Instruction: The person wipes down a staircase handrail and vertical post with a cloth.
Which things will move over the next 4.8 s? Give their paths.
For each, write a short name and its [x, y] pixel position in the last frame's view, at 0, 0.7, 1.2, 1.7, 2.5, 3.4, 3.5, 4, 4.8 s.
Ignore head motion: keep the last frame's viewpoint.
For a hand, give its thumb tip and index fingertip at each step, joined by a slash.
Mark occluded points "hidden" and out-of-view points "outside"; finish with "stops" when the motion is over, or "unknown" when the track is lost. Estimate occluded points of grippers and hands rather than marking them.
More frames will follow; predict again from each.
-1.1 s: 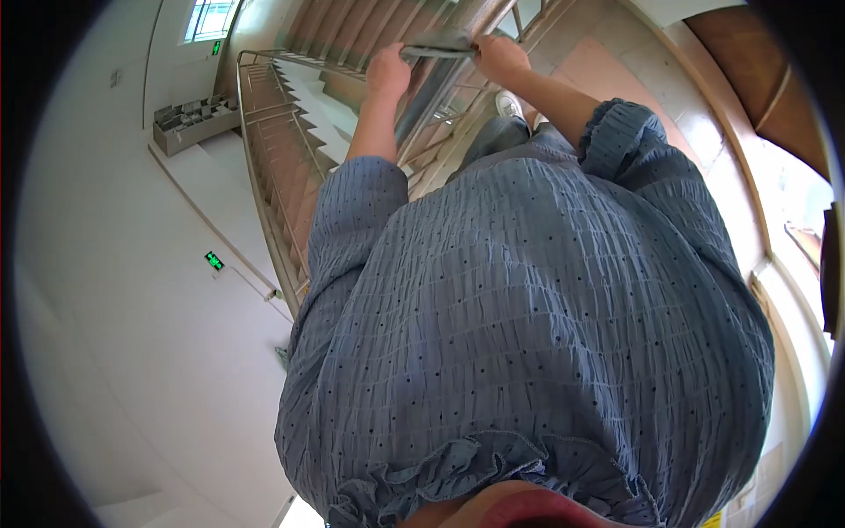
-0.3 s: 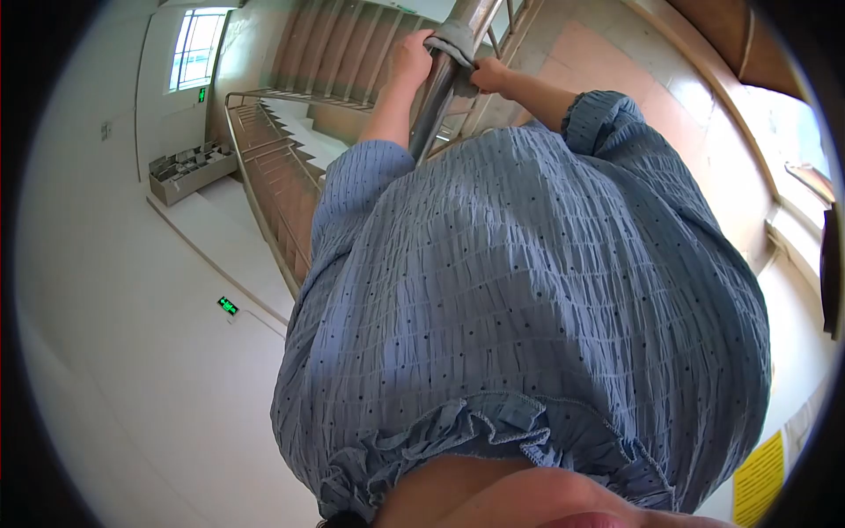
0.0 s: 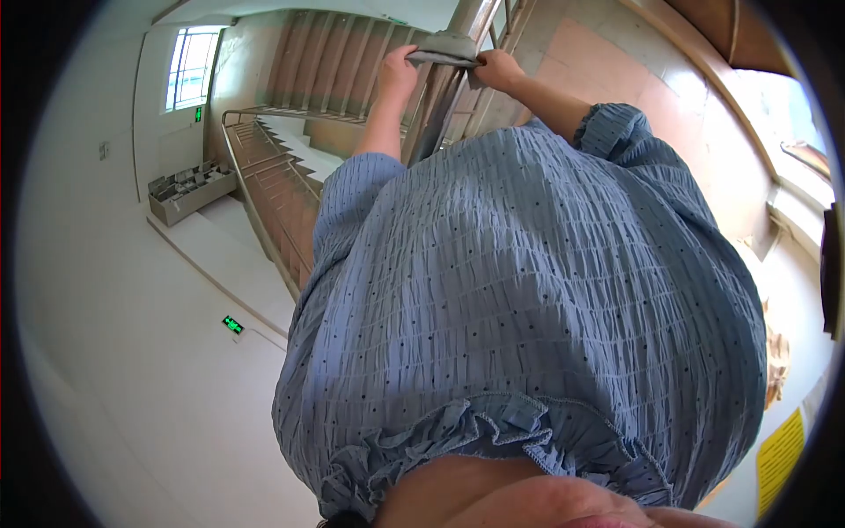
gray cleaning cloth: [445, 50] [454, 30] [463, 31] [435, 48] [446, 42] [437, 29] [431, 44] [401, 57] [372, 58]
left hand: [407, 57]/[417, 44] [426, 30]/[429, 18] [429, 30]/[436, 19] [421, 63]/[428, 61] [412, 43]/[413, 30] [399, 47]/[398, 36] [393, 56]/[392, 47] [364, 78]/[361, 72] [318, 65]/[320, 58]
right hand: [477, 71]/[476, 66] [478, 65]/[476, 57] [479, 61]/[474, 60] [450, 45]/[457, 37] [479, 76]/[480, 67] [478, 38]/[485, 33] [470, 61]/[476, 52] [441, 58]/[444, 54] [419, 44]/[406, 30]

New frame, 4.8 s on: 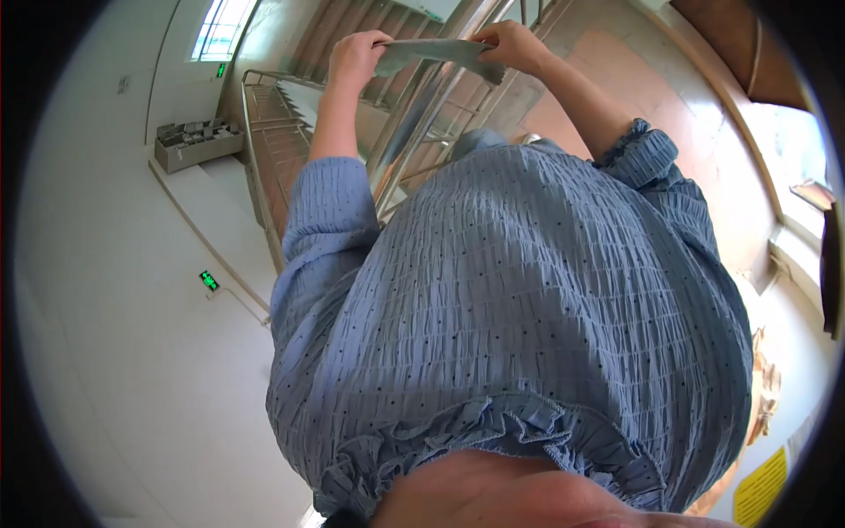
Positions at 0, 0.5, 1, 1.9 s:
gray cleaning cloth: [436, 53] [463, 20] [490, 30] [501, 29]
left hand: [384, 43]/[387, 38] [406, 13]/[411, 7] [434, 33]/[442, 25] [442, 25]/[451, 18]
right hand: [483, 54]/[474, 38] [507, 34]/[512, 23] [527, 42]/[522, 30] [535, 46]/[543, 36]

